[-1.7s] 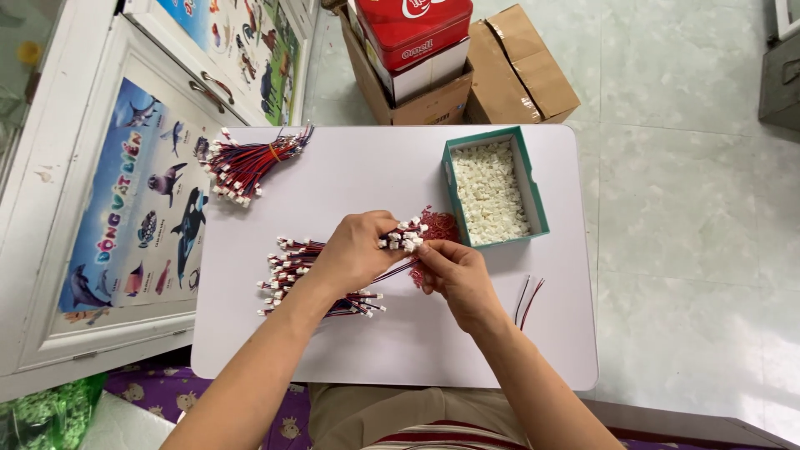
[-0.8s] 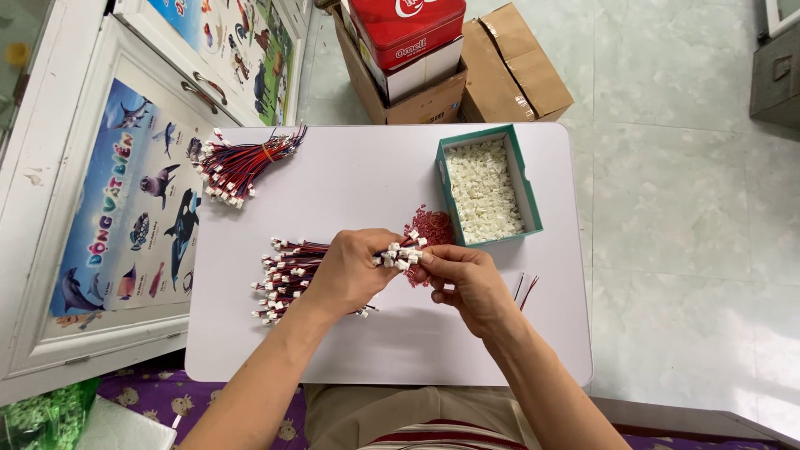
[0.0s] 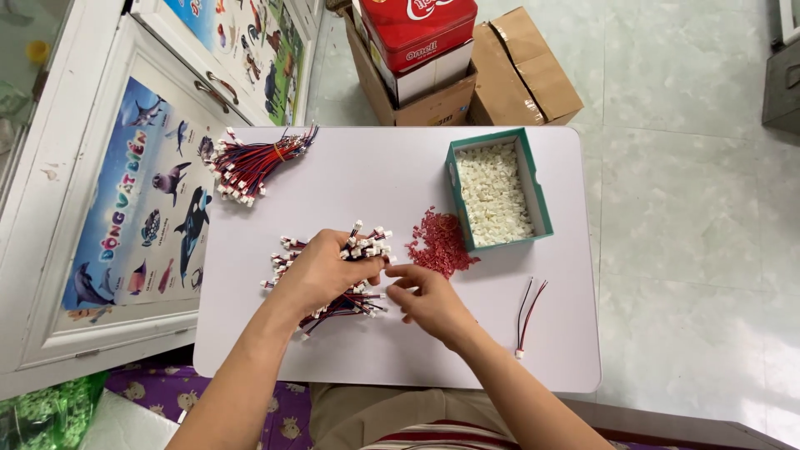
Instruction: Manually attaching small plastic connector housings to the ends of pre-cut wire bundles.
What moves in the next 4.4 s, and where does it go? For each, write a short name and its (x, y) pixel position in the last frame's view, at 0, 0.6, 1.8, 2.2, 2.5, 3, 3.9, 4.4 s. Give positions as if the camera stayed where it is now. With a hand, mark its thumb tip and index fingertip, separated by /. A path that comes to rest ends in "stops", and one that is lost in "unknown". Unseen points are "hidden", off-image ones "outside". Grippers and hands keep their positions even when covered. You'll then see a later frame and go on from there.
untied bunch of red and blue wires with white connectors: (354, 249) (378, 226) (396, 242) (388, 243) (390, 241) (394, 262) (389, 267) (378, 252)
red and blue wire with white connectors: hidden (356, 296) (421, 254) (418, 256) (421, 253) (420, 256) (423, 257) (407, 256)
left hand: (382, 260)/(376, 267) (387, 227)/(386, 212) (430, 263)/(428, 263) (421, 253)/(421, 248) (423, 251)/(422, 245) (413, 260)/(419, 242) (413, 265)/(419, 253) (400, 263)/(393, 262)
right hand: (389, 287)/(386, 275) (380, 296)/(375, 295) (432, 251)/(425, 254) (433, 248)/(422, 253) (434, 250)/(423, 252) (435, 252)/(428, 247) (435, 251)/(425, 265) (420, 252)/(412, 264)

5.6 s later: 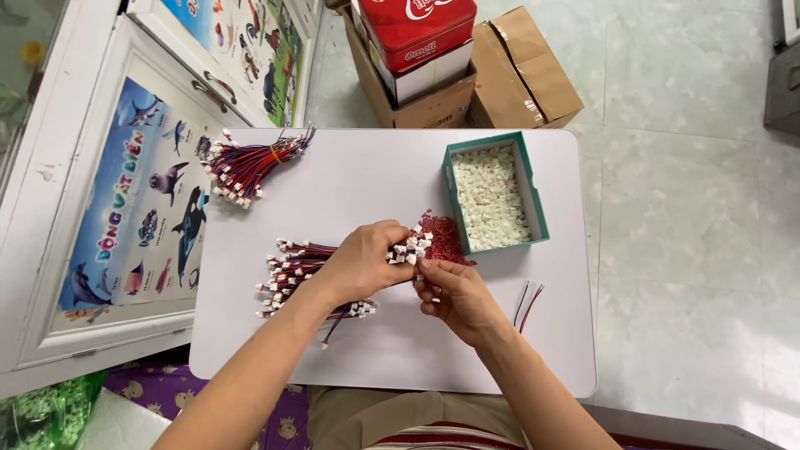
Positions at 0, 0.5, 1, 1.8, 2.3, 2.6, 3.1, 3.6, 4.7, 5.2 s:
untied bunch of red and blue wires with white connectors: (395, 251) (390, 259) (393, 269) (370, 246) (401, 233) (409, 237) (401, 250) (399, 256) (368, 250) (388, 227)
red and blue wire with white connectors: hidden hidden hidden (361, 291) (378, 302) (390, 310) (402, 283) (419, 267) (367, 297) hidden
left hand: (414, 271)/(403, 250) (425, 272)/(417, 261) (414, 276)/(417, 268) (390, 266)/(384, 260) (409, 248)/(398, 238) (404, 249)/(399, 240) (419, 268)/(408, 256) (420, 265)/(413, 252) (389, 265)/(387, 261) (394, 241)/(388, 231)
right hand: (425, 260)/(420, 274) (433, 263)/(427, 272) (433, 269)/(427, 282) (408, 270)/(400, 267) (405, 306)/(401, 302) (421, 290)/(414, 283) (435, 258)/(428, 265) (437, 257)/(434, 246) (413, 264)/(406, 264) (412, 296)/(410, 291)

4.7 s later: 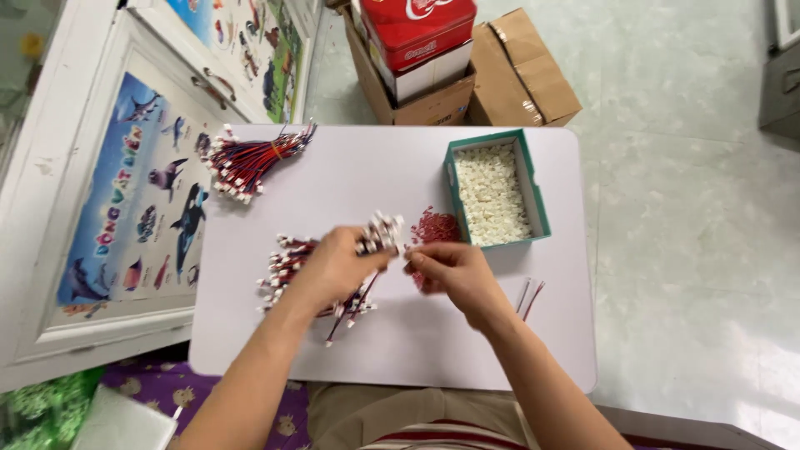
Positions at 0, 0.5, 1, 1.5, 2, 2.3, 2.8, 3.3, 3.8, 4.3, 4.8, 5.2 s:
untied bunch of red and blue wires with white connectors: (370, 243) (390, 221) (408, 231) (406, 243) (407, 252) (407, 264) (400, 268) (391, 273) (386, 251) (320, 237) (411, 235) (406, 237)
red and blue wire with white connectors: hidden (381, 295) (394, 296) (425, 262) (429, 263) (431, 268) (428, 271) (423, 265) (373, 311) hidden hidden hidden
red and blue wire with white connectors: (340, 318) (340, 318) (340, 318) (340, 318) (340, 318) (340, 318) (340, 318) (340, 318) (340, 318) (340, 312) (386, 319) (393, 309)
left hand: (391, 258)/(388, 254) (395, 235)/(389, 224) (404, 248)/(395, 235) (433, 263)/(419, 257) (431, 273)/(419, 256) (426, 283)/(418, 262) (426, 284)/(418, 265) (397, 282)/(404, 269) (412, 273)/(411, 264) (340, 226)/(343, 250) (401, 244)/(402, 236) (396, 246)/(392, 240)
right hand: (415, 257)/(408, 257) (413, 289)/(412, 285) (428, 272)/(421, 278) (441, 257)/(436, 264) (442, 257)/(437, 267) (442, 264)/(438, 271) (441, 264)/(435, 250) (430, 266)/(427, 276) (417, 266)/(413, 277) (360, 281)/(367, 275) (418, 293)/(414, 292) (423, 278)/(416, 283)

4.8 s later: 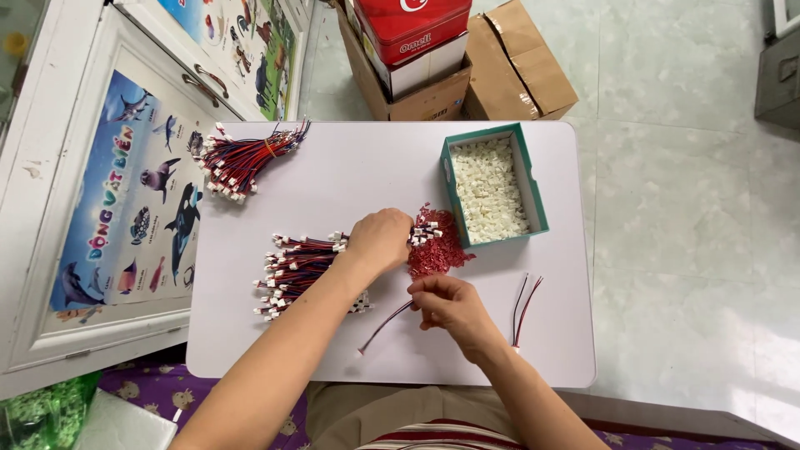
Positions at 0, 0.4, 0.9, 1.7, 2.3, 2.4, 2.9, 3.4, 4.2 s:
untied bunch of red and blue wires with white connectors: (409, 236) (403, 239) (391, 236) (399, 248) (397, 261) (397, 259) (389, 265) (383, 263) (370, 256)
red and blue wire with white connectors: (385, 323) (392, 313) (383, 295) (423, 265) (425, 272) (424, 270) (415, 268) (401, 273) (350, 320)
left hand: (399, 245)/(399, 237) (393, 248)/(389, 241) (421, 258)/(423, 254) (430, 258)/(412, 255) (424, 272)/(417, 255) (421, 275)/(408, 263) (407, 278)/(404, 258) (400, 274)/(396, 264) (399, 276)/(397, 263)
right hand: (416, 295)/(412, 294) (421, 280)/(414, 285) (430, 254)/(419, 263) (436, 253)/(430, 262) (435, 261)/(431, 270) (434, 261)/(429, 273) (425, 258)/(419, 262) (418, 262)/(413, 278) (410, 268)/(403, 280)

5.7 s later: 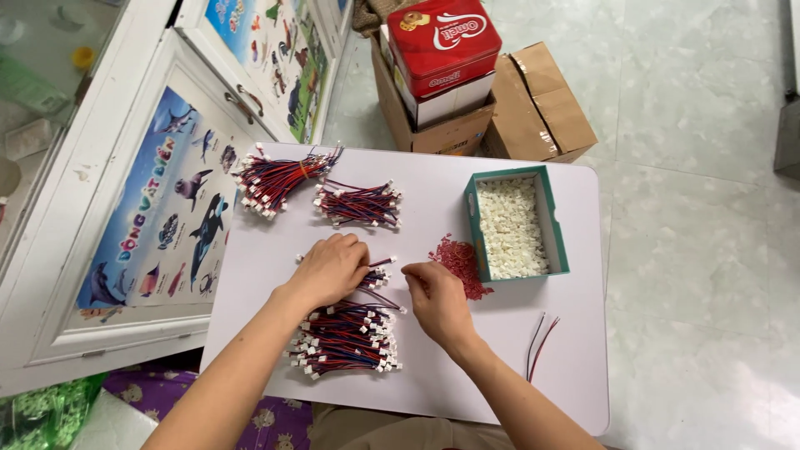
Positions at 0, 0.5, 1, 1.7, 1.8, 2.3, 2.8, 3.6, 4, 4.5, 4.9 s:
red and blue wire with white connectors: (376, 295) (376, 295) (395, 296) (422, 325) (422, 321) (450, 280) (455, 290) (441, 297) (437, 294) (439, 294) (420, 298)
left hand: (364, 269)/(360, 264) (376, 265)/(369, 260) (451, 250)/(451, 243) (428, 255)/(424, 251) (429, 255)/(423, 249) (452, 274)/(449, 278) (453, 288)/(458, 281) (435, 298)/(443, 295) (432, 295)/(439, 289) (432, 292)/(438, 289) (423, 291)/(420, 285)
right hand: (409, 277)/(406, 270) (395, 265)/(392, 259) (429, 306)/(430, 297) (459, 315)/(450, 312) (459, 306)/(449, 307) (460, 280)/(449, 286) (468, 285)/(458, 293) (449, 289)/(445, 301) (447, 287)/(444, 302) (450, 288)/(445, 298) (437, 290)/(430, 300)

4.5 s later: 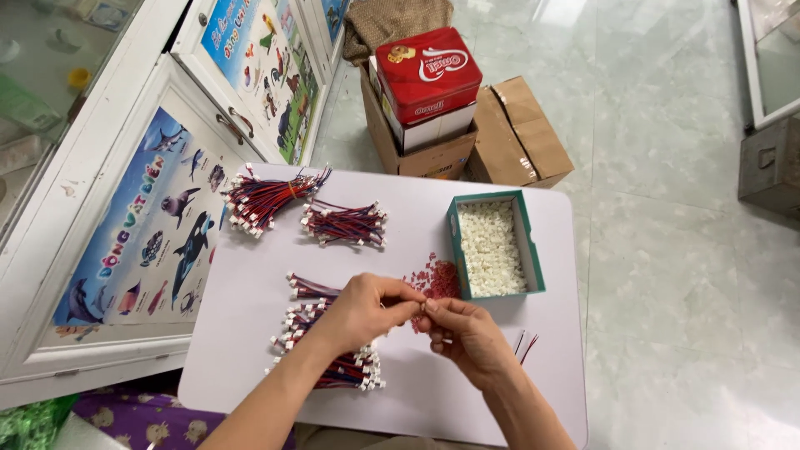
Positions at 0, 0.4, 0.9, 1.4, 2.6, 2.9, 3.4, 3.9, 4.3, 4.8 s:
red and blue wire with white connectors: (421, 306) (404, 310) (342, 275) (345, 279) (397, 263) (407, 267) (406, 284) (400, 278) (397, 281) (403, 288)
red and blue wire with white connectors: hidden hidden hidden hidden (386, 310) (396, 304) (425, 294) stops
left hand: (415, 304)/(421, 301) (406, 304)/(404, 298) (341, 286)/(337, 279) (343, 282)/(338, 278) (400, 272)/(394, 270) (419, 281)/(417, 286) (423, 290)/(424, 282) (418, 296)/(414, 288) (410, 296)/(415, 288) (415, 296)/(421, 291)
right hand: (433, 301)/(427, 311) (420, 303)/(413, 313) (420, 291)/(411, 295) (400, 299)/(393, 298) (422, 302)/(415, 303) (427, 290)/(419, 296) (435, 286)/(426, 288) (427, 293)/(426, 281) (432, 288)/(424, 301) (434, 291)/(430, 305)

